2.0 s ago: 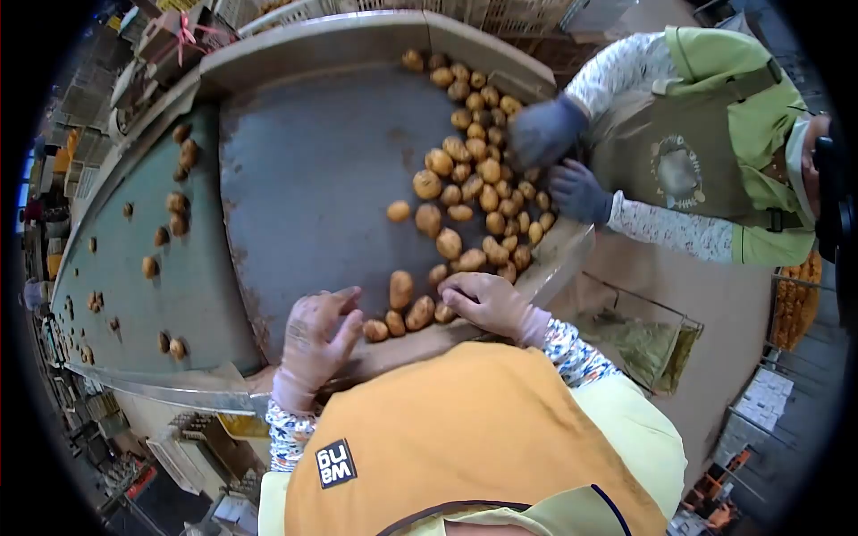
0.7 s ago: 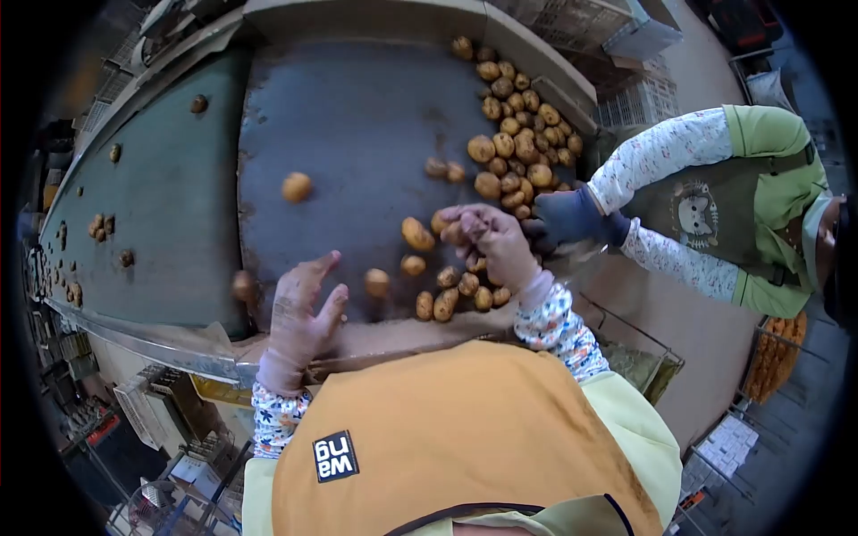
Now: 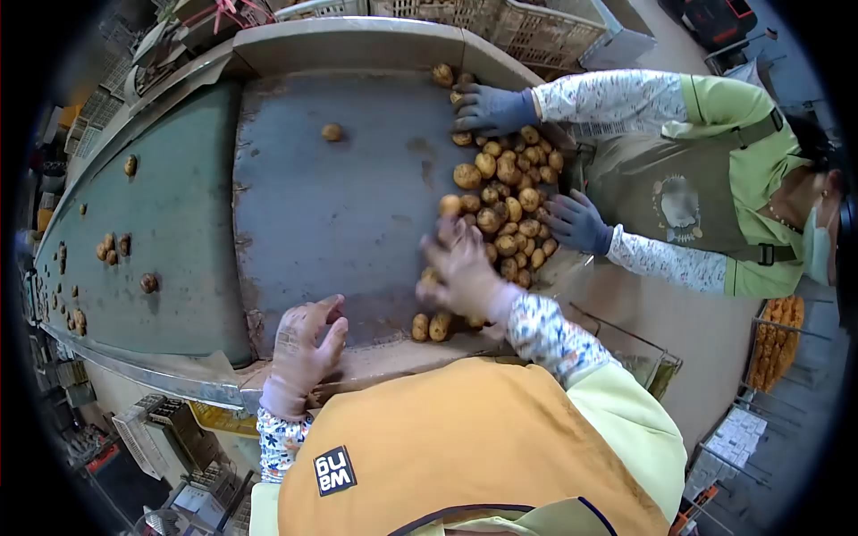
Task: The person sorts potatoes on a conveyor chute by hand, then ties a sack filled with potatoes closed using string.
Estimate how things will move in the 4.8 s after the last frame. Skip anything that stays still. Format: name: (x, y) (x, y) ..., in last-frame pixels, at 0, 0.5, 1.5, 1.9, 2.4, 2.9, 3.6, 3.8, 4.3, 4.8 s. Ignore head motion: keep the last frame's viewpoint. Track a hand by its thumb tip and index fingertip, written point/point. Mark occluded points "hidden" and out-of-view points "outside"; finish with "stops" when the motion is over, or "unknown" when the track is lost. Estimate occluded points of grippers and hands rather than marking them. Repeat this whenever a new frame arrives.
dark brown potato: hidden (463, 246) outside hidden hidden hidden hidden hidden hidden hidden
left hand: (343, 325)/(338, 298) (329, 333)/(328, 306) (318, 347)/(313, 320) (318, 349)/(316, 323) (312, 347)/(310, 324) (308, 371)/(305, 357) (326, 255)/(340, 162) (387, 230)/(448, 87) (289, 375)/(281, 357) (298, 367)/(292, 342)
right hand: (432, 265)/(440, 237) (435, 307)/(442, 299) (276, 166)/(264, 107) (409, 307)/(425, 257) (375, 341)/(389, 277) (417, 335)/(427, 288) (356, 278)/(350, 249) (361, 314)/(347, 285) (435, 316)/(449, 303) (365, 342)/(341, 310)

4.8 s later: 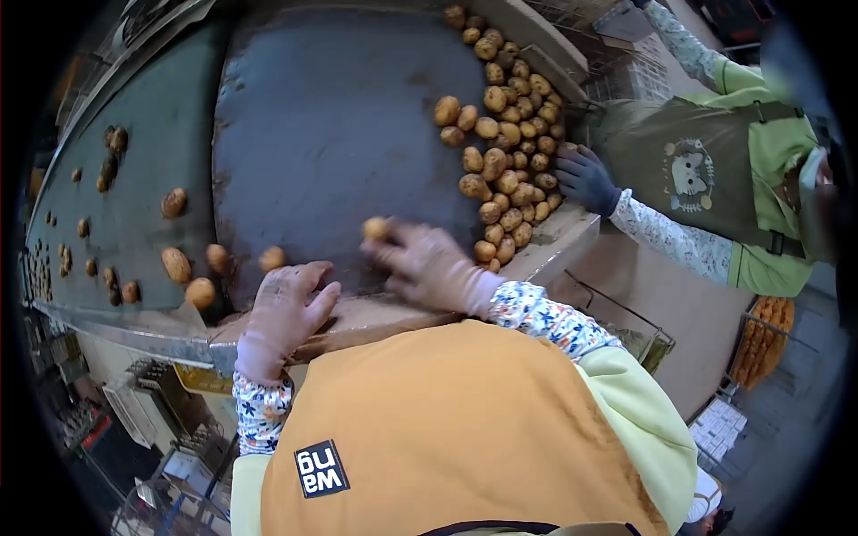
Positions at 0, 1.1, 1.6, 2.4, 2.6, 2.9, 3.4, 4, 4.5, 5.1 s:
left hand: (333, 292)/(326, 268) (306, 277)/(300, 245) (309, 295)/(300, 259) (283, 297)/(275, 268) (277, 295)/(274, 274) (330, 337)/(331, 307) (318, 329)/(317, 282) (288, 314)/(284, 275) (268, 314)/(263, 279) (309, 353)/(310, 324)
right hand: (399, 272)/(380, 237) (443, 241)/(439, 213) (451, 239)/(454, 219) (420, 39)/outside (445, 45)/(452, 2) (358, 290)/(348, 260) (382, 225)/(392, 199) (435, 86)/(433, 58) outside (413, 293)/(419, 291)

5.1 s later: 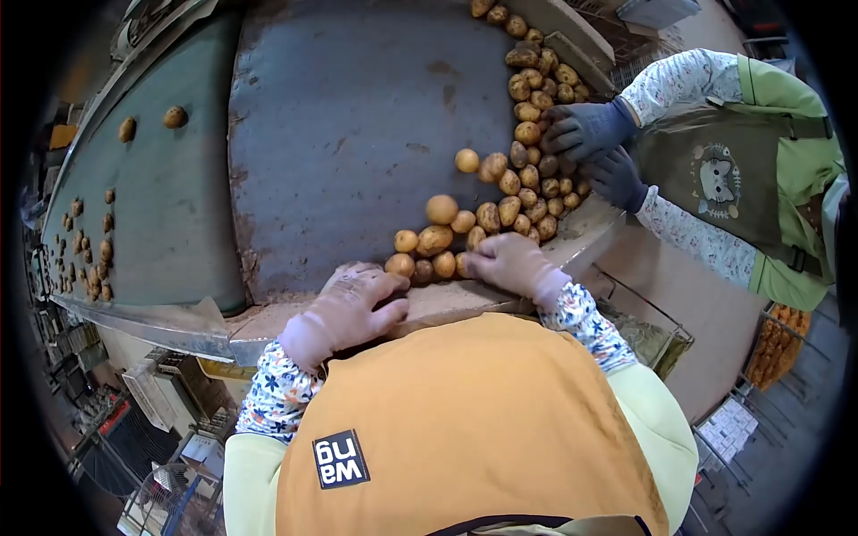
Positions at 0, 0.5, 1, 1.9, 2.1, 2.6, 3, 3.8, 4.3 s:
left hand: (399, 312)/(397, 288) (357, 286)/(353, 253) (332, 307)/(329, 271) (301, 301)/(296, 266) (292, 299)/(287, 268) (341, 353)/(348, 307) (265, 300)/(247, 257) (251, 320)/(241, 285) (278, 340)/(271, 291)
right hand: (478, 264)/(481, 262) (431, 272)/(432, 249) (485, 230)/(489, 203) outside (368, 65)/(389, 11) (383, 307)/(386, 293) (386, 323)/(388, 290) (420, 274)/(427, 208) (367, 292)/(338, 236)

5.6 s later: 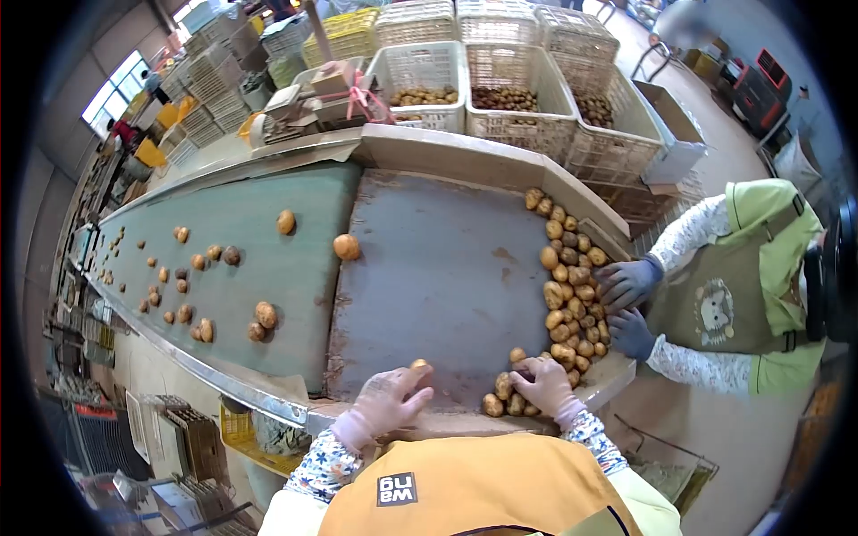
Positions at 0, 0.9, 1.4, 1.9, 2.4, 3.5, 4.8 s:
left hand: (430, 394)/(427, 366) (434, 395)/(437, 375) (447, 405)/(451, 386) (469, 419)/(471, 396) (390, 380)/(388, 349) (396, 401)/(399, 371) (368, 389)/(369, 352)
right hand: (501, 389)/(509, 380) (519, 376)/(526, 372) (515, 387)/(517, 384) (511, 407)/(512, 399) (530, 373)/(542, 362) (467, 405)/(475, 383) (468, 405)/(480, 386)

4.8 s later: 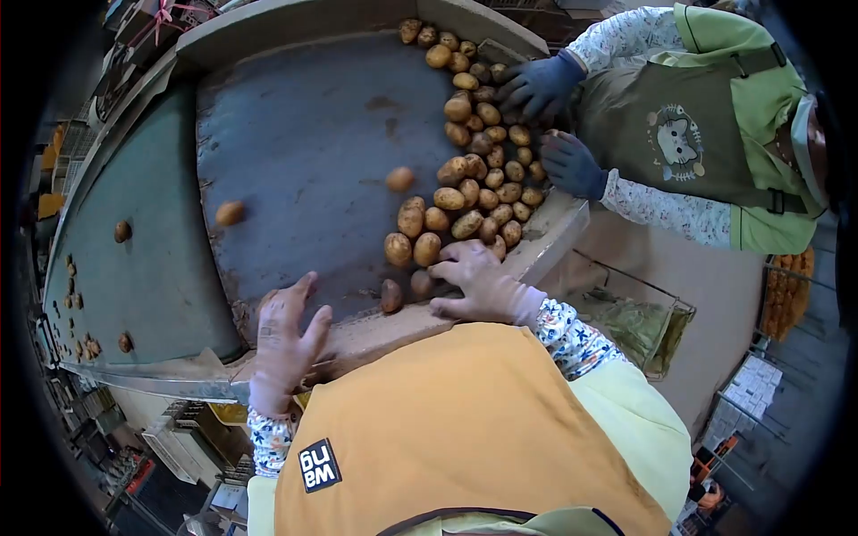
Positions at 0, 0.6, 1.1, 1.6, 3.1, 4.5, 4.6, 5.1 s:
reddish-brown potato: (390, 296) (308, 318) (338, 300) hidden hidden hidden hidden hidden
left hand: (330, 316)/(315, 276) (322, 329)/(303, 304) (343, 314)/(324, 296) (348, 316)/(344, 295) (292, 322)/(285, 295) (236, 348)/(217, 309) (219, 357)/(196, 327) (225, 342)/(218, 315)
right hand: (439, 290)/(444, 264) (457, 256)/(459, 246) (388, 307)/(390, 294) (370, 122)/(357, 114) (169, 358)/(117, 324) (419, 182)/(409, 134) (403, 255)/(389, 206) (381, 297)/(390, 282)

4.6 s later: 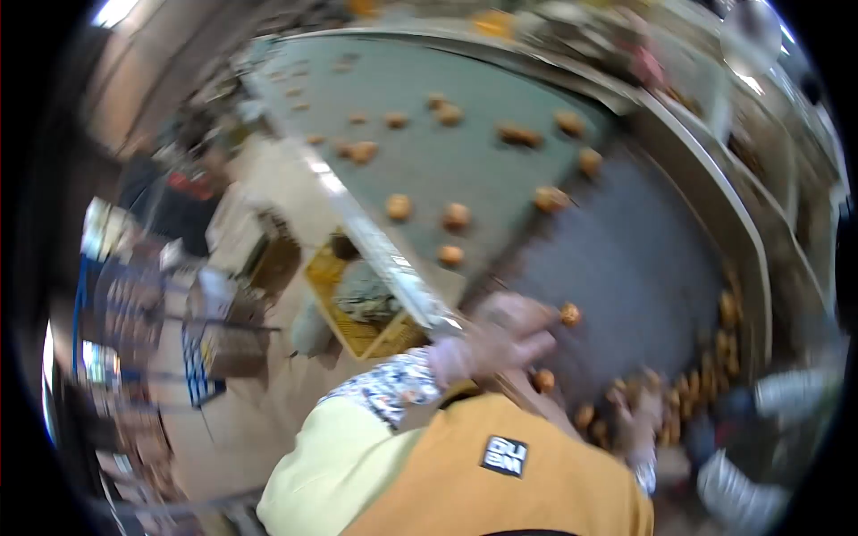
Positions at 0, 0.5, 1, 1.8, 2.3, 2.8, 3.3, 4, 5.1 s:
sack of potatoes on a wire stand: hidden hidden hidden (687, 463) (686, 458) (607, 473) outside outside outside
empty green sack on a wire stand: outside outside outside outside outside outside outside outside (570, 523)
left hand: (547, 348)/(556, 320) (549, 343)/(559, 326) (546, 355)/(568, 347) (442, 451)/(445, 435) outside outside outside outside outside
right hand: (621, 399)/(640, 373) (608, 408)/(610, 405) (638, 428)/(640, 428) (624, 485)/(653, 473) (674, 443)/(678, 436) (567, 501)/(573, 492) outside outside (536, 510)/(540, 510)

